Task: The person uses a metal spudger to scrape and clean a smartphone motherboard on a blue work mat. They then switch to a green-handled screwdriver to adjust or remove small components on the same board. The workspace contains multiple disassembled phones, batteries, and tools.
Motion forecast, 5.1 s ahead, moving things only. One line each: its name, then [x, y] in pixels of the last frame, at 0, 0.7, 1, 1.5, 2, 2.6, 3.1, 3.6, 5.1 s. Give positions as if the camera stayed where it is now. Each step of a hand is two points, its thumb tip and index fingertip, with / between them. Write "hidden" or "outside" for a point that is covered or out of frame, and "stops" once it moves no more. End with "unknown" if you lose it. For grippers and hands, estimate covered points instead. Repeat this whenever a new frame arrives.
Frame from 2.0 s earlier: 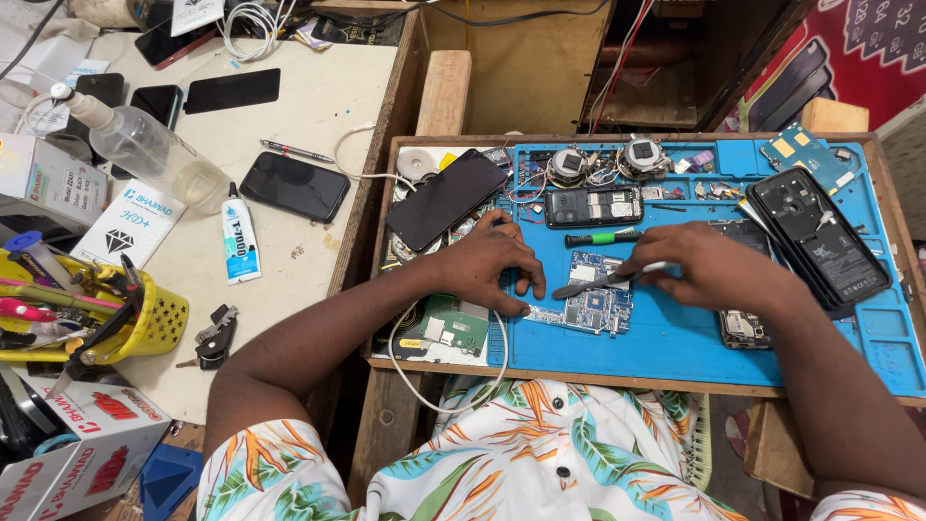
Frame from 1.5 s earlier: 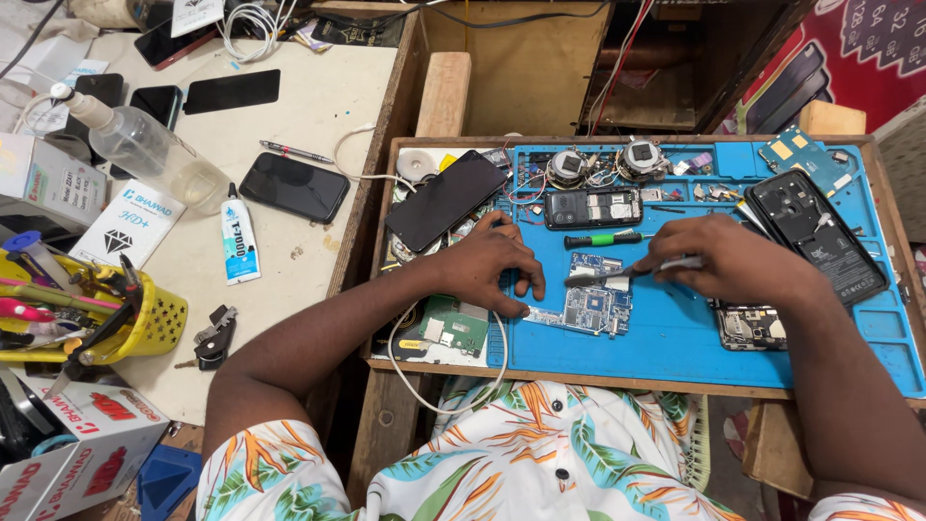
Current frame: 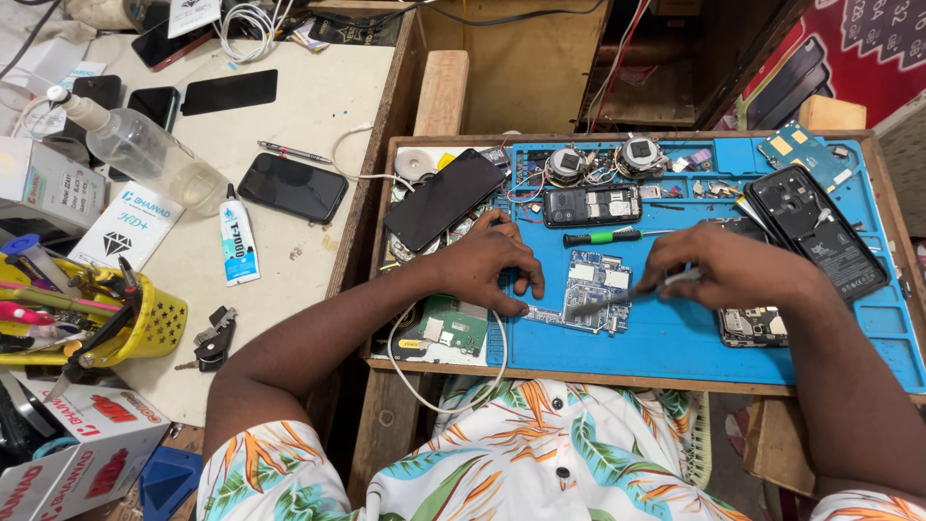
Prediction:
grey spudger-like cleaning brush: [631, 294] [627, 279] [630, 280] [629, 285] [635, 276] [636, 270] [641, 282] [627, 292] [628, 272]
right hand: [668, 300]/[637, 283] [657, 289]/[632, 271] [660, 292]/[635, 271] [662, 296]/[637, 277] [664, 287]/[635, 273] [664, 284]/[641, 270] [667, 289]/[640, 271] [669, 295]/[640, 279] [669, 280]/[647, 265]

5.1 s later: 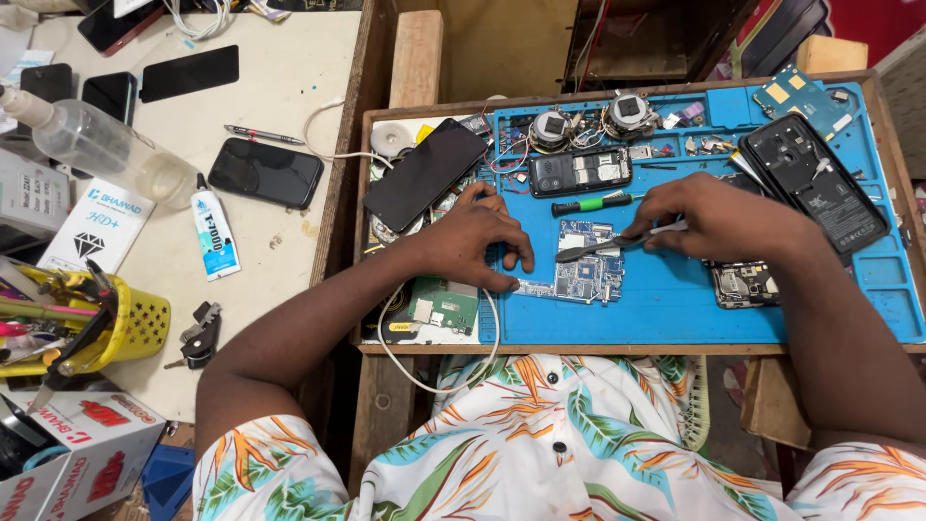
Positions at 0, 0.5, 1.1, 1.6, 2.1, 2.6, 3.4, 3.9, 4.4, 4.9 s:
grey spudger-like cleaning brush: [618, 242] [650, 233] [630, 254] [583, 274] [568, 271] [566, 269] [579, 266] [577, 278] [581, 275] [559, 275]
right hand: [659, 247]/[636, 233] [676, 241]/[652, 223] [659, 258]/[632, 240] [632, 264]/[591, 258] [615, 265]/[578, 259] [614, 266]/[574, 258] [625, 261]/[590, 254] [621, 269]/[592, 267] [619, 264]/[588, 264] [604, 272]/[566, 264]

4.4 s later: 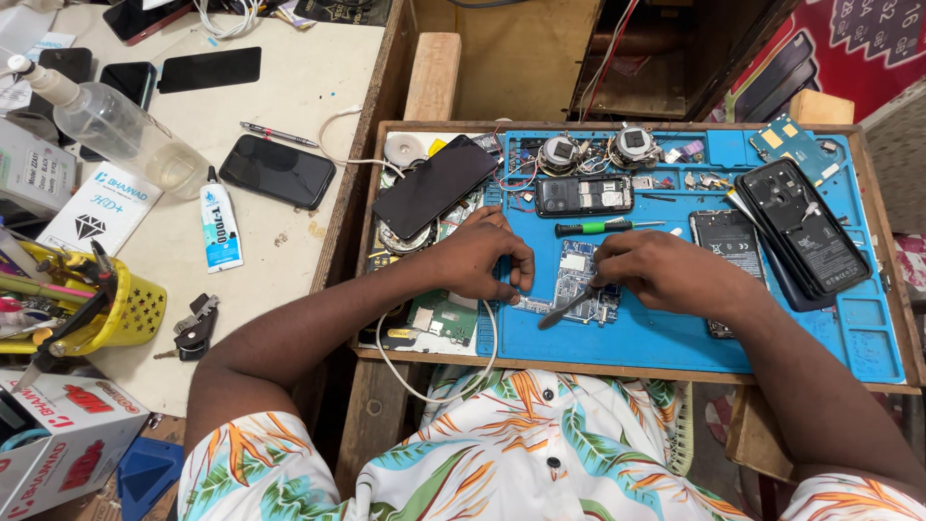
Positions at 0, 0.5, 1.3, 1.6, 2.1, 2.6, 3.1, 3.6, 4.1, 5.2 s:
grey spudger-like cleaning brush: [586, 294] [565, 292] [571, 293] [614, 297] [629, 250] [609, 273] [584, 293] [600, 293] [617, 260] [617, 273]
right hand: [623, 286]/[593, 283] [608, 292]/[572, 282] [618, 294]/[582, 284] [650, 298]/[620, 286] [682, 260]/[645, 242] [646, 283]/[618, 267] [638, 318]/[586, 280] [647, 312]/[606, 294] [668, 288]/[622, 256] [643, 288]/[632, 279]

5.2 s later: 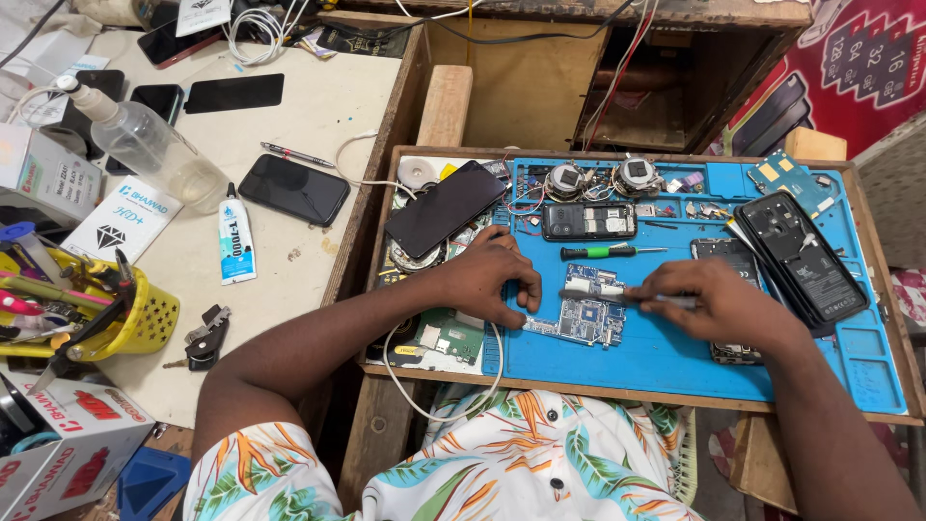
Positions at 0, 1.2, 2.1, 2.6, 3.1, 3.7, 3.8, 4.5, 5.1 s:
grey spudger-like cleaning brush: [624, 298] [635, 325] [629, 331] [631, 304] [633, 292] [632, 287] [625, 302] [618, 318] [617, 311]
right hand: [649, 314]/[638, 305] [662, 327]/[648, 317] [653, 337]/[640, 324] [654, 320]/[641, 305] [652, 308]/[640, 293] [652, 308]/[641, 292] [646, 318]/[635, 302] [644, 328]/[631, 313] [644, 325]/[624, 310]

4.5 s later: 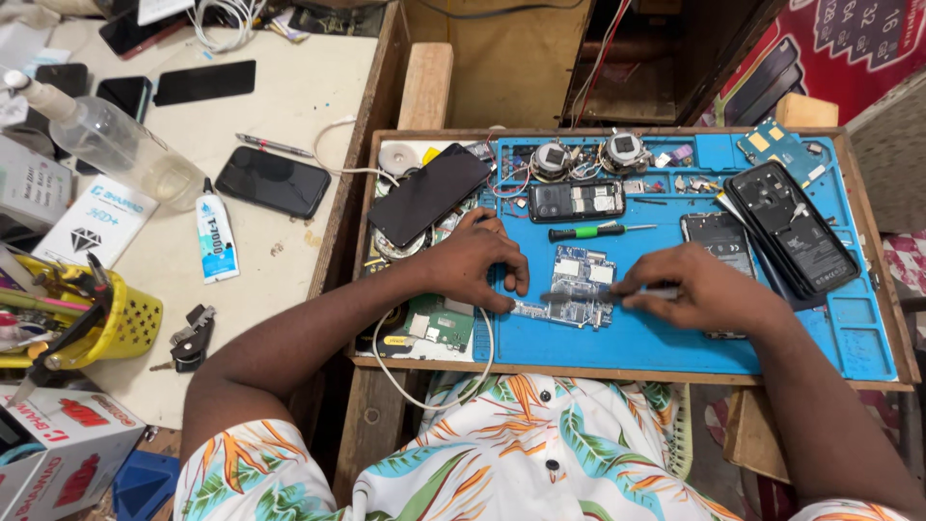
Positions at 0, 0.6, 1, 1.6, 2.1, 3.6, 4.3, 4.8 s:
grey spudger-like cleaning brush: [608, 297] [606, 289] [606, 296] [603, 293] [614, 271] [619, 273] [610, 274] [621, 283]
right hand: [634, 305]/[621, 290] [634, 302]/[614, 288] [627, 306]/[619, 291] [628, 305]/[618, 291] [636, 289]/[619, 271] [630, 290]/[622, 274] [637, 290]/[620, 279] [637, 297]/[622, 282]

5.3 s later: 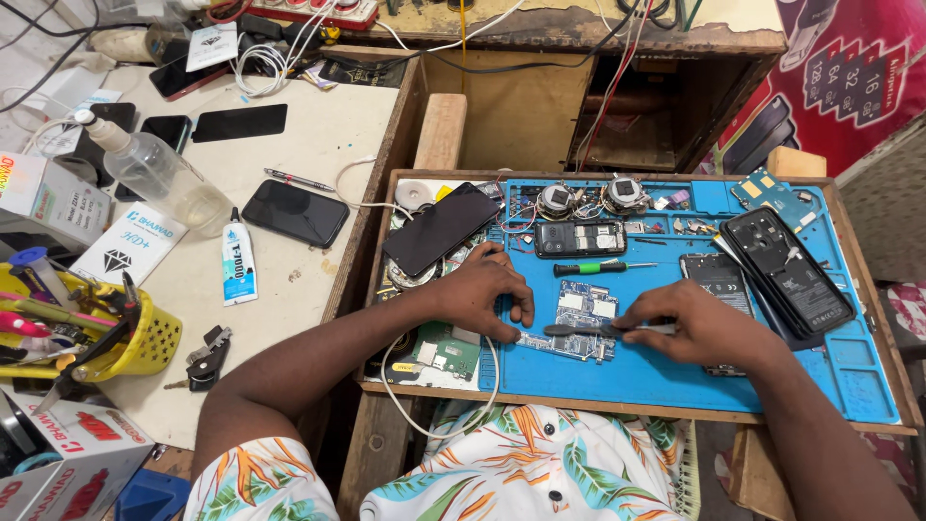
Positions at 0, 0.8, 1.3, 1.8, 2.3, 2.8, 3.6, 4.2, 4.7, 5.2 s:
grey spudger-like cleaning brush: [609, 330] [626, 320] [608, 324] [622, 317] [610, 328] [622, 305] [612, 336] [610, 324] [622, 309] [610, 333]

